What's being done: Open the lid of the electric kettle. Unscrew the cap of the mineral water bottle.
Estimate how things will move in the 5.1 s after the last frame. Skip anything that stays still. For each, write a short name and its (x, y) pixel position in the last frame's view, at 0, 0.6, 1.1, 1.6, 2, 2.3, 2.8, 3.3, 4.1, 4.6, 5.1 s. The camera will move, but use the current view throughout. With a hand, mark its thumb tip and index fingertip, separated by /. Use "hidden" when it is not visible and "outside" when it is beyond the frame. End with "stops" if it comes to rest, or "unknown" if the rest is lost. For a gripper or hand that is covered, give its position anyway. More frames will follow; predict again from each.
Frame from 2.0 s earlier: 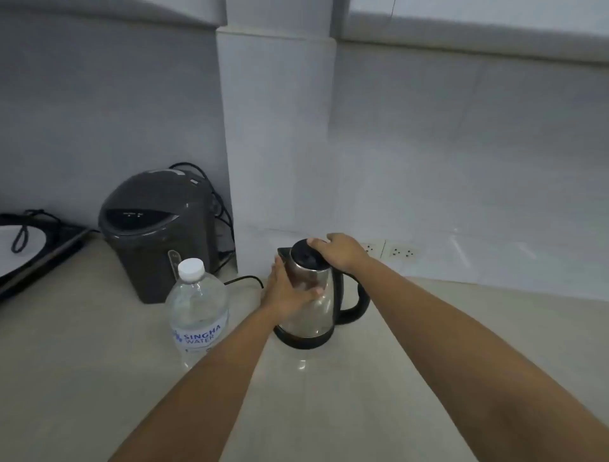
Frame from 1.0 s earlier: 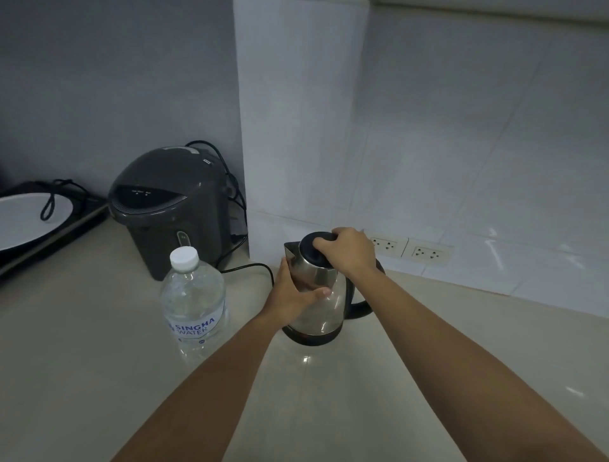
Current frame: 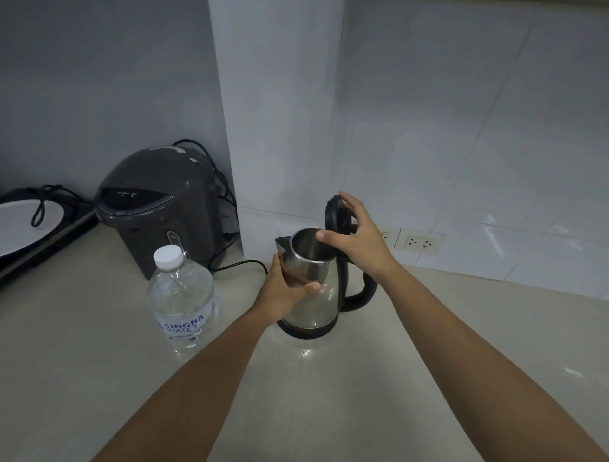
stainless steel electric kettle: (312, 283) (313, 283) (312, 283) (312, 283) (313, 278) (314, 283) (309, 307) (305, 353) (301, 363) (302, 360) (292, 366)
left hand: (325, 285)/(288, 249) (323, 284)/(285, 252) (324, 286)/(274, 241) (324, 281)/(289, 244) (326, 273)/(288, 242) (326, 277)/(287, 244) (318, 309)/(278, 264) (313, 363)/(272, 305) (297, 397)/(270, 327) (300, 391)/(264, 328) (224, 370)/(219, 343)
right hand: (316, 232)/(339, 192) (342, 246)/(390, 216) (331, 255)/(344, 248) (332, 264)/(352, 249) (334, 257)/(354, 244) (336, 260)/(356, 247) (329, 286)/(353, 270) (329, 339)/(354, 318) (318, 365)/(357, 335) (322, 362)/(358, 332) (295, 396)/(329, 351)

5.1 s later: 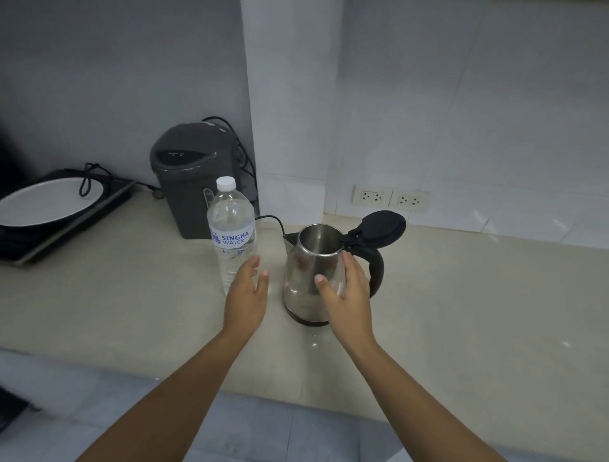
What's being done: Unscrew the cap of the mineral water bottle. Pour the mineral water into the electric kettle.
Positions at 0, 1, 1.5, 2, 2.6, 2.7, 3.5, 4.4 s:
white bottle cap: (226, 183) (232, 182) (225, 181) (225, 180) (224, 179) (225, 179) (254, 278) (231, 323)
left hand: (265, 271)/(258, 257) (246, 241)/(223, 209) (239, 241)/(225, 208) stops
right hand: (319, 276)/(341, 250) (212, 181)/(233, 181) (221, 181)/(222, 173) (213, 182)/(222, 179) (212, 180)/(219, 165) (216, 182)/(222, 172) (251, 285)/(252, 270) (229, 328)/(233, 315)

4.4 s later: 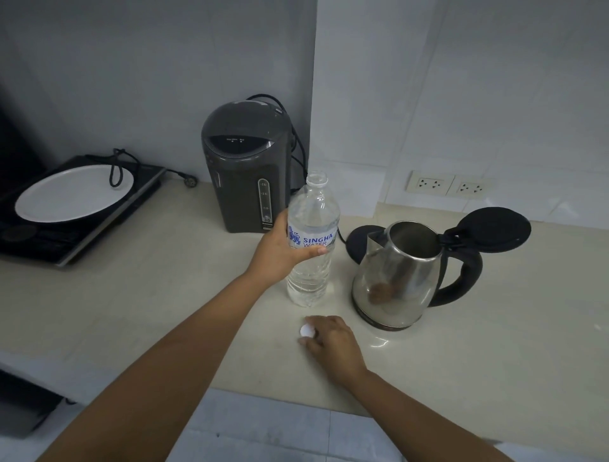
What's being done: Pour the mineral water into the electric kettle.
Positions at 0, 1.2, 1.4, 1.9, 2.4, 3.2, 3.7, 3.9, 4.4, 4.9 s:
stainless steel electric kettle: (400, 276) (400, 276) (400, 276) (400, 284) (406, 280) (406, 280) (407, 282) (411, 282) (409, 283) (405, 281)
clear Singha water bottle: (312, 241) (329, 246) (363, 248) (477, 305) (509, 335) (533, 351) (541, 350) (549, 350) (556, 349) (559, 348)
left hand: (328, 249)/(298, 207) (339, 248)/(317, 201) (356, 235)/(337, 199) (416, 263)/(370, 214) (420, 264)/(369, 228) (409, 265)/(373, 236) (408, 264)/(374, 236) (416, 264)/(376, 236) (415, 264)/(375, 236) (409, 265)/(374, 237)
right hand: (305, 336)/(306, 321) (301, 263)/(341, 236) (334, 272)/(373, 242) (450, 325)/(483, 277) (490, 343)/(496, 298) (511, 352)/(507, 305) (517, 349)/(511, 299) (524, 350)/(514, 298) (530, 347)/(517, 297) (528, 344)/(521, 298)

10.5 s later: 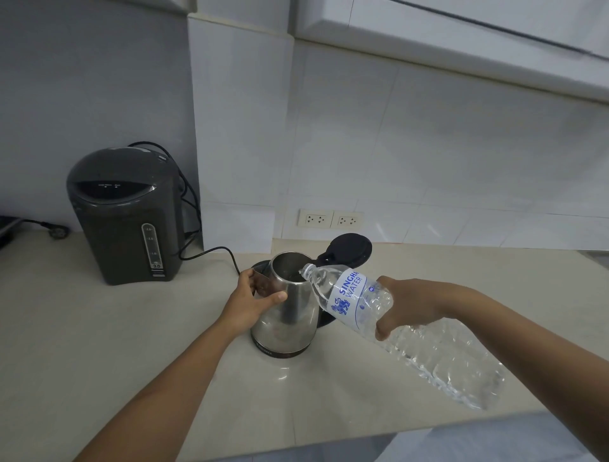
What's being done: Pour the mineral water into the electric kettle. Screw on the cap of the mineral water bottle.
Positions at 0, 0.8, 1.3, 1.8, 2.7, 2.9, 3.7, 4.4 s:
clear Singha water bottle: (402, 331) (363, 354) (305, 337) (233, 311) (219, 308) stops
white bottle cap: hidden hidden hidden (166, 362) (213, 238) (216, 240) stops
left hand: (285, 295)/(261, 272) (281, 299)/(260, 274) (228, 369)/(224, 341) (173, 365)/(169, 353) (220, 244)/(225, 228) (224, 248)/(228, 230) (230, 240)/(216, 236) (233, 241)/(224, 234)
right hand: (375, 337)/(374, 293) (347, 368)/(355, 322) (296, 366)/(309, 313) (220, 347)/(242, 294) (199, 343)/(225, 286) (200, 345)/(225, 288) (204, 344)/(224, 288) (205, 346)/(222, 291)

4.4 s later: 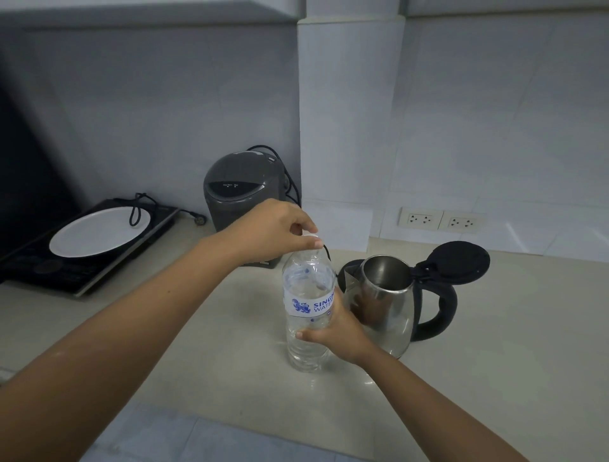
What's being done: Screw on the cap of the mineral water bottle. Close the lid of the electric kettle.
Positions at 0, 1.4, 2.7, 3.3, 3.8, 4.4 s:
left hand: (322, 243)/(315, 234) (305, 266)/(305, 240) (407, 310)/(339, 269) (407, 311)/(344, 267) unknown
right hand: (293, 337)/(312, 287) (352, 324)/(348, 307) (468, 255)/(452, 251) (401, 245)/(399, 243) (387, 255)/(385, 252) (382, 262)/(385, 245)

